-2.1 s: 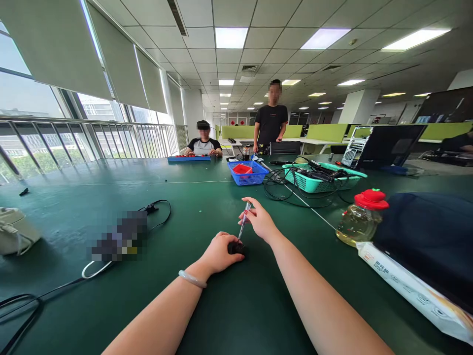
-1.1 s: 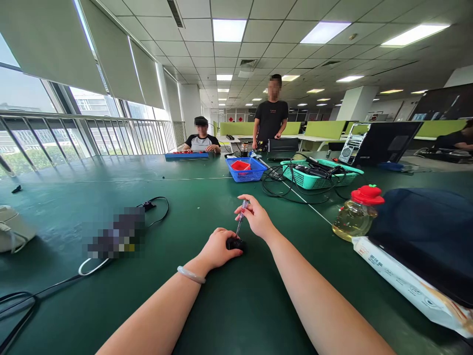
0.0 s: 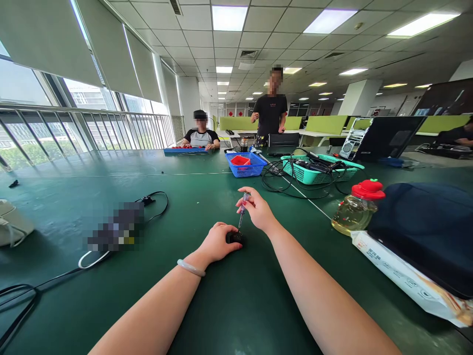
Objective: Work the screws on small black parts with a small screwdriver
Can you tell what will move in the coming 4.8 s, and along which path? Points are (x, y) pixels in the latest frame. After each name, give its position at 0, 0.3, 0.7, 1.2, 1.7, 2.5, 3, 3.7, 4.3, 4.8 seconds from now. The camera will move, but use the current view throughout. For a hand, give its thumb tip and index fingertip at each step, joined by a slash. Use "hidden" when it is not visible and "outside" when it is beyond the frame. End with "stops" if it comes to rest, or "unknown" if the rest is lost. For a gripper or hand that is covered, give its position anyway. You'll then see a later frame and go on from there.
right hand: (242, 201)/(238, 192) (242, 201)/(239, 192) (242, 201)/(238, 193) (240, 202)/(240, 189) (243, 201)/(246, 189) (244, 202)/(248, 191) (246, 201)/(246, 191) (243, 204)/(246, 194) (246, 203)/(249, 197) (249, 206)/(254, 202)

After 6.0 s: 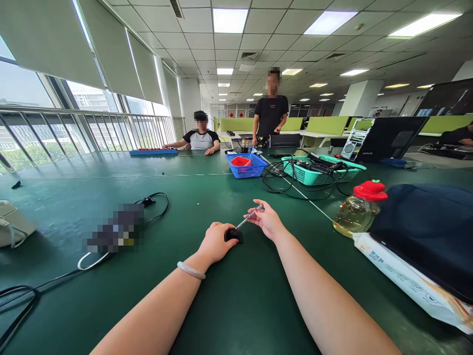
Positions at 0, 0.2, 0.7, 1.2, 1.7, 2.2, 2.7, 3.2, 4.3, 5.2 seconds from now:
small clear-handled screwdriver: (249, 217) (250, 216) (248, 213) (250, 213) (251, 213) (251, 219) (251, 220) (250, 219) (238, 217) (243, 214)
right hand: (252, 210)/(254, 202) (253, 208)/(255, 200) (248, 204)/(252, 197) (252, 203)/(256, 197) (253, 203)/(257, 197) (252, 208)/(258, 206) (252, 210)/(259, 210) (251, 209)/(259, 210) (236, 216)/(232, 204) (244, 212)/(241, 197)

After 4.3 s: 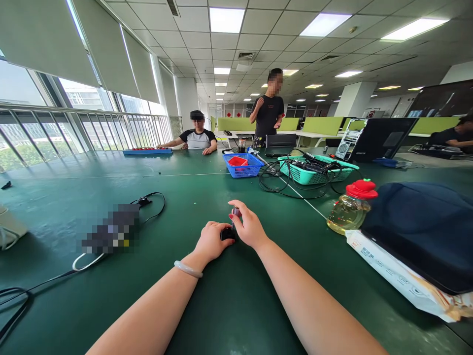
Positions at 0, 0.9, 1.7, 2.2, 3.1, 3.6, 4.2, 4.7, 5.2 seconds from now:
small clear-handled screwdriver: (234, 216) (240, 213) (240, 215) (235, 216) (238, 233) (236, 230) (238, 226) (244, 222) (247, 218)
left hand: (232, 241)/(232, 228) (232, 241)/(233, 227) (233, 241)/(232, 227) (232, 240)/(233, 230) (232, 239)/(233, 234) (232, 239)/(234, 235) (231, 239)/(234, 231) (231, 241)/(234, 229) (229, 232)/(235, 220)
right hand: (233, 215)/(228, 204) (240, 211)/(237, 196) (235, 215)/(235, 202) (232, 218)/(228, 213) (236, 234)/(230, 228) (233, 233)/(231, 229) (232, 228)/(233, 221) (245, 223)/(240, 212) (253, 218)/(253, 206)

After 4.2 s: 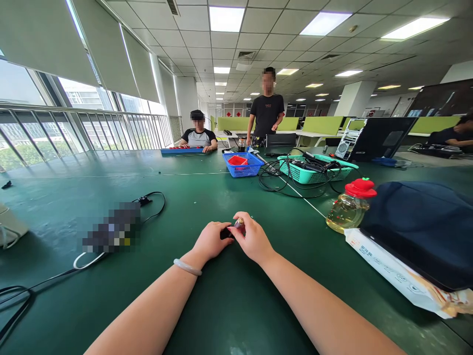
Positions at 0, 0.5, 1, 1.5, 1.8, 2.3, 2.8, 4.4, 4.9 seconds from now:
small clear-handled screwdriver: (238, 225) (243, 220) (247, 217) (268, 213) (266, 213) (265, 218) (266, 220) (263, 223) (263, 223)
black plastic part: (225, 233) (229, 232) (230, 228) (228, 231) (230, 231) (235, 237) (221, 241) hidden hidden
tiny black plastic piece: (251, 220) (251, 220) (251, 220) (251, 220) (251, 220) (247, 236) hidden hidden hidden
left hand: (231, 238)/(234, 230) (230, 239)/(233, 227) (228, 230)/(235, 218) (221, 230)/(225, 226) (228, 230)/(233, 223) (241, 242)/(240, 232) (252, 244)/(248, 237) (85, 297)/(101, 281) unknown
right hand: (232, 226)/(232, 220) (244, 222)/(240, 211) (252, 216)/(252, 205) (274, 208)/(279, 203) (271, 208)/(276, 204) (269, 209)/(274, 202) (273, 210)/(277, 202) (268, 213)/(271, 204) (268, 213)/(271, 204)

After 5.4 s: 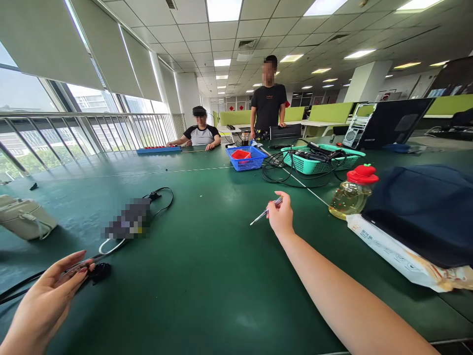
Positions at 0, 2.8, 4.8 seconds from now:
black plastic part: (80, 273) (94, 274) hidden
left hand: (91, 266)/(88, 251) (96, 267)/(108, 259) unknown

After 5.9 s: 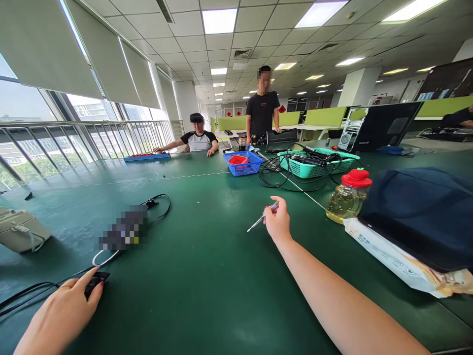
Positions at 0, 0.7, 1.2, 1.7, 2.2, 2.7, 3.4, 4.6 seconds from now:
small clear-handled screwdriver: (263, 217) (262, 217) (262, 217) (253, 215) (250, 217) (251, 223) (247, 225) (246, 231)
black plastic part: hidden (98, 281) (172, 252) (234, 228) stops
right hand: (267, 207)/(269, 199) (266, 208)/(269, 199) (266, 207)/(269, 199) (248, 216)/(246, 205) (243, 220)/(241, 208) (242, 216)/(250, 229) (243, 219)/(246, 233) (242, 227)/(244, 238)

